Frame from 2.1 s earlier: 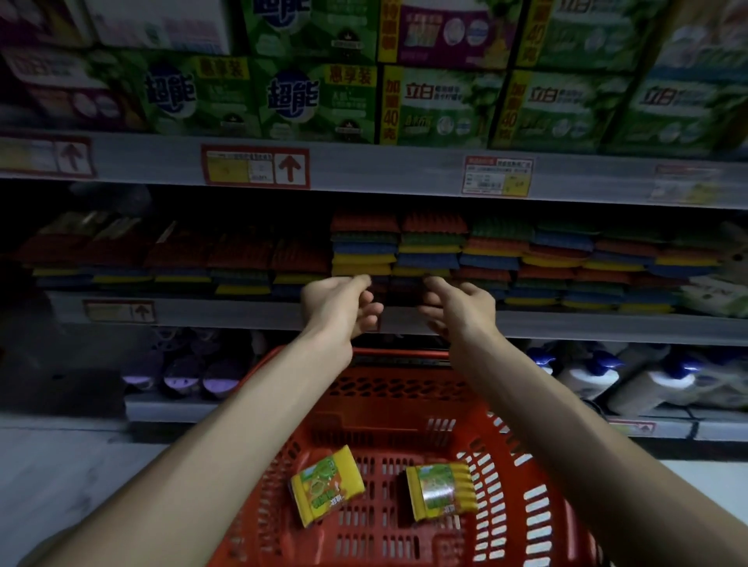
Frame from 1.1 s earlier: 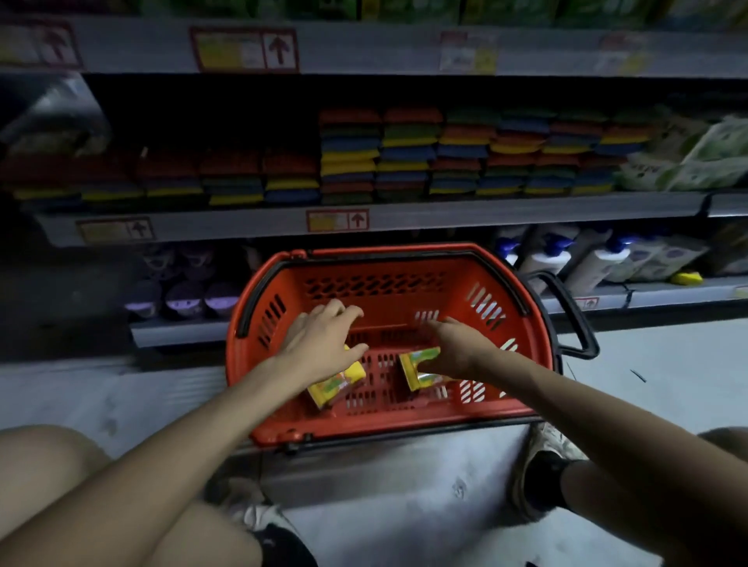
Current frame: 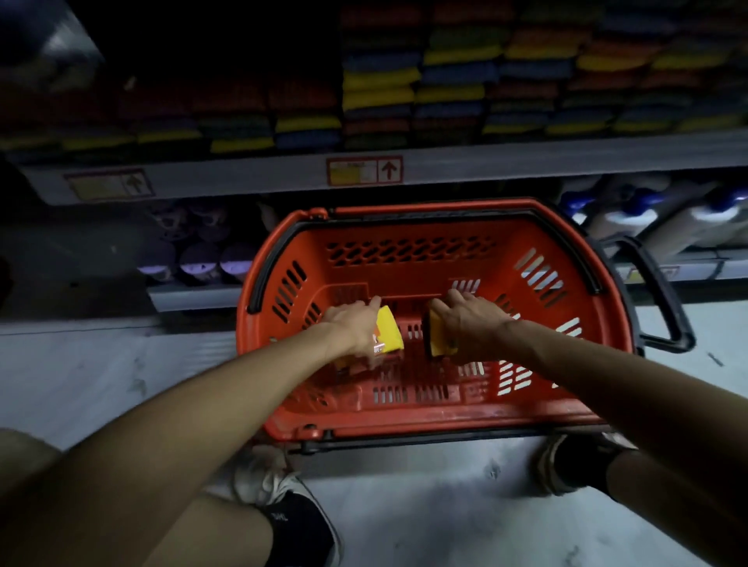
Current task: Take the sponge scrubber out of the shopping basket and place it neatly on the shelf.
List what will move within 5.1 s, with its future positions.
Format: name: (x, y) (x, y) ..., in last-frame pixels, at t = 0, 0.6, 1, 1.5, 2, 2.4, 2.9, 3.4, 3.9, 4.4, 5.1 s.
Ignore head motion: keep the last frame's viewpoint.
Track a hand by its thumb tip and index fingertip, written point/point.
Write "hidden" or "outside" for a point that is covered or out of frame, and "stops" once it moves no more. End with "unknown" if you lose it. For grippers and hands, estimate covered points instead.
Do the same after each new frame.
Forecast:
multicolored sponge scrubber pack: (374, 336) (349, 232) (353, 204) (316, 199) (299, 215) (310, 184) (321, 165) (269, 102) (258, 53) (274, 37) (277, 35)
multicolored sponge scrubber pack: (446, 331) (533, 206) (464, 215) (432, 230) (466, 243) (460, 281) (438, 269) (382, 252) (338, 215) (326, 185) (332, 189)
left hand: (378, 369)/(375, 299) (369, 245)/(341, 203) (341, 170)/(346, 178) (304, 172)/(335, 194) (281, 203)/(288, 172) (307, 169)/(275, 144) (328, 224)/(279, 85) (264, 111)/(262, 112) (253, 92)/(240, 107) (212, 63)/(236, 78) (272, 111)/(264, 115)
right hand: (444, 362)/(435, 306) (574, 139)/(503, 198) (437, 139)/(403, 177) (370, 181)/(393, 140) (391, 185)/(371, 132) (365, 260)/(357, 120) (366, 218)/(364, 124) (315, 184)/(317, 110) (269, 133)/(296, 76) (265, 99)/(293, 33) (263, 89)/(322, 44)

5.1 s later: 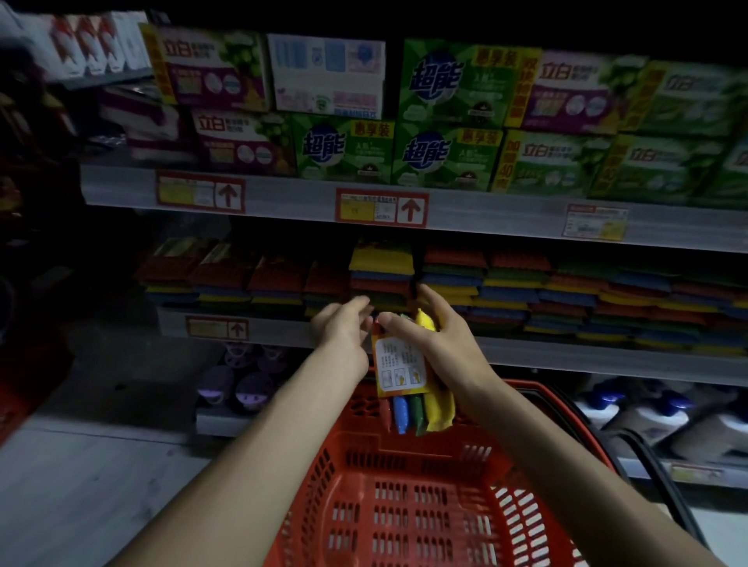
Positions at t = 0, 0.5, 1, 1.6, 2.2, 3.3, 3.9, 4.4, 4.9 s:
multicolored sponge scrubber pack: (410, 374) (425, 386) (443, 398) (457, 400) (463, 400) (292, 296) (310, 264) (323, 265) (328, 260)
left hand: (368, 303)/(362, 307) (367, 303)/(360, 302) (377, 302)/(373, 299) (381, 298)/(365, 301) (397, 303)/(399, 316) (286, 301)/(285, 309) (302, 264)/(292, 283) (294, 278)/(299, 286) (316, 298)/(312, 299)
right hand: (384, 313)/(418, 276) (392, 325)/(419, 296) (412, 334)/(438, 323) (427, 336)/(442, 335) (441, 333)/(445, 344) (312, 331)/(315, 335) (310, 325)/(323, 285) (327, 315)/(354, 271) (348, 310)/(372, 275)

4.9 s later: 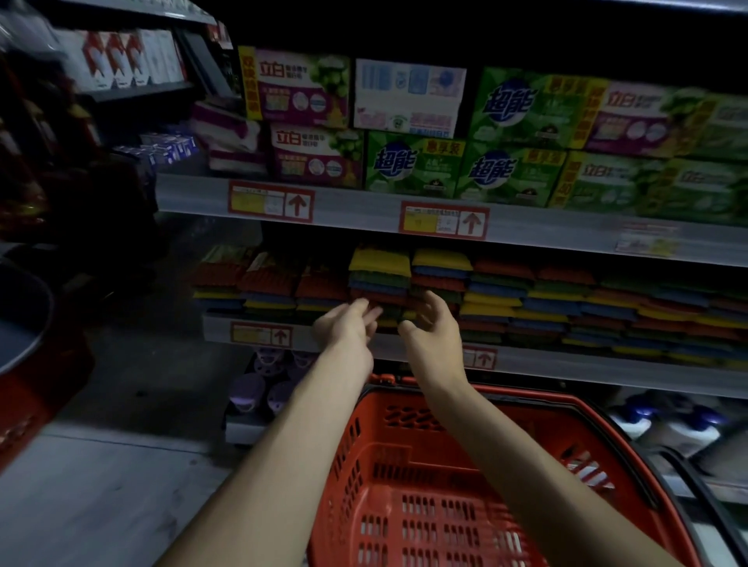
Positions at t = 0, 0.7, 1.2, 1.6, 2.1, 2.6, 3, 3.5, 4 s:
left hand: (367, 306)/(360, 307) (366, 304)/(364, 307) (380, 318)/(378, 322) (443, 399)/(442, 398) (377, 550)/(363, 499) (435, 539)/(418, 513) outside/(483, 529) outside/(524, 494) (489, 517)/(462, 461)
right hand: (405, 318)/(424, 284) (453, 350)/(459, 321) (486, 355)/(488, 325) (555, 416)/(556, 368) outside/(594, 510) outside/(663, 548) outside/(696, 551) outside/(642, 509) (587, 548)/(586, 492)

